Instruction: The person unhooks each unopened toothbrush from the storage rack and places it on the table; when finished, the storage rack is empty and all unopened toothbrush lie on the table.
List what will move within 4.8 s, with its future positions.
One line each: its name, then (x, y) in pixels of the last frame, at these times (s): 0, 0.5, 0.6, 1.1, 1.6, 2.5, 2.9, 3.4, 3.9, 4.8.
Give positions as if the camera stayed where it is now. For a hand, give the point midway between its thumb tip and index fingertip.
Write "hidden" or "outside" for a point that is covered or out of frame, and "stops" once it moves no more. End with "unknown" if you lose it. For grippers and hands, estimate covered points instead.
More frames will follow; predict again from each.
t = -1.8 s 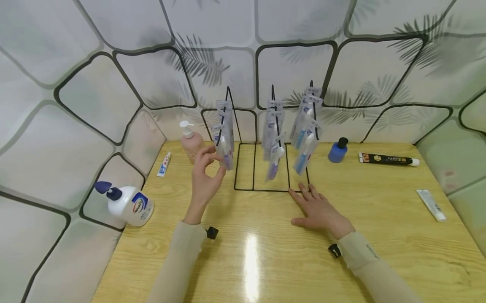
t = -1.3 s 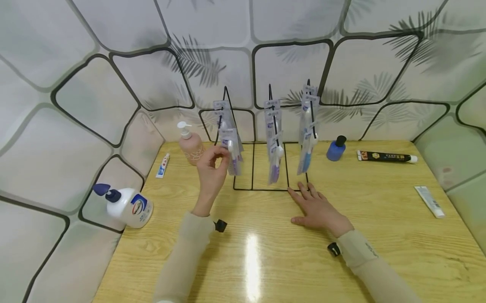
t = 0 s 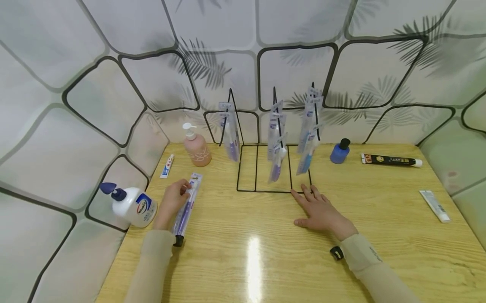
packaged purple toothbrush: (232, 139) (232, 139) (232, 139) (232, 139) (232, 139) (240, 149) (235, 174) (209, 198) (195, 208) (195, 207)
left hand: (190, 190) (185, 192) (185, 189) (210, 160) (224, 142) (235, 147) (231, 167) (209, 185) (195, 195) (200, 182)

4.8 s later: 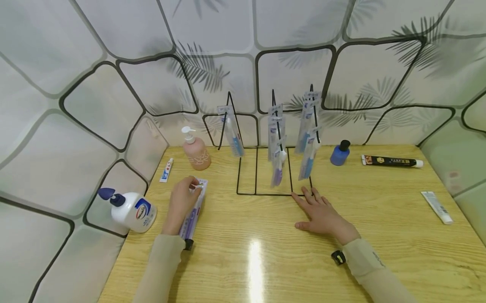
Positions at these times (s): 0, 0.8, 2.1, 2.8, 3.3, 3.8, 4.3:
packaged blue toothbrush: (232, 132) (232, 132) (222, 191) (205, 214) (205, 216) (205, 212) (205, 212)
left hand: (200, 186) (224, 145) (223, 186) (206, 205) (205, 205) (255, 199) (262, 204)

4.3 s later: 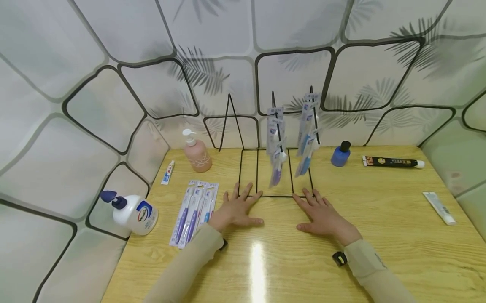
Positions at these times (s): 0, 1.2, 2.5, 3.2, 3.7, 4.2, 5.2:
packaged purple toothbrush: (278, 165) (280, 163) (338, 194) (336, 209) (333, 209) (330, 206) (330, 206)
right hand: (294, 210) (277, 173) (339, 192) (334, 199) (336, 199) (310, 196) (271, 161)

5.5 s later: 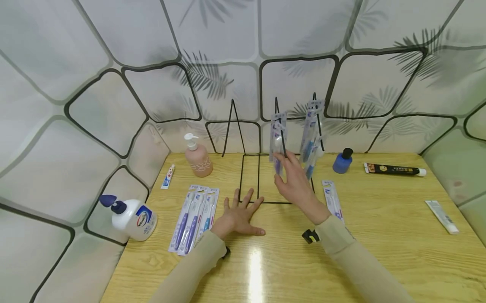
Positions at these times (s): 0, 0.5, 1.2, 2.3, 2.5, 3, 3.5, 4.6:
packaged purple toothbrush: (279, 150) (283, 161) (314, 188) (352, 216) stops
right hand: (274, 163) (280, 173) (316, 198) (351, 204) (349, 205) (349, 206) (342, 204) (270, 153)

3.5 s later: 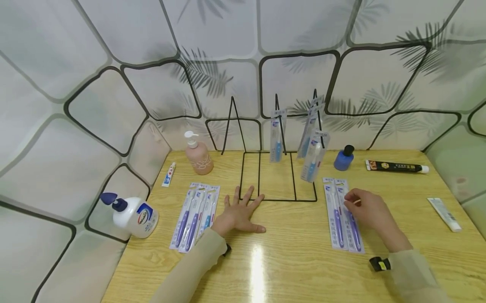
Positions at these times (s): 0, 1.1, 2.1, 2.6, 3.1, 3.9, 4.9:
packaged blue toothbrush: (277, 136) (277, 136) (278, 163) (289, 199) (329, 214) (366, 214) (365, 215)
right hand: (343, 201) (270, 151) (274, 164) (287, 196) (328, 210) (363, 197) (364, 201)

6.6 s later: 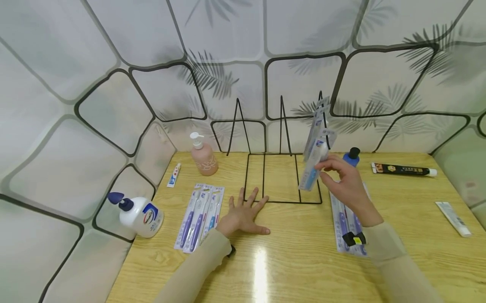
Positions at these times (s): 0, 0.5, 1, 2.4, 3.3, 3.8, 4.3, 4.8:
packaged blue toothbrush: (317, 161) (334, 161) (372, 172) (387, 219) (389, 223) stops
packaged blue toothbrush: (315, 133) (315, 133) (315, 133) (315, 133) (315, 133) (315, 133) (315, 134) (327, 137)
right hand: (318, 171) (333, 172) (375, 176) (385, 207) (361, 181) (325, 144) (317, 140) (330, 139)

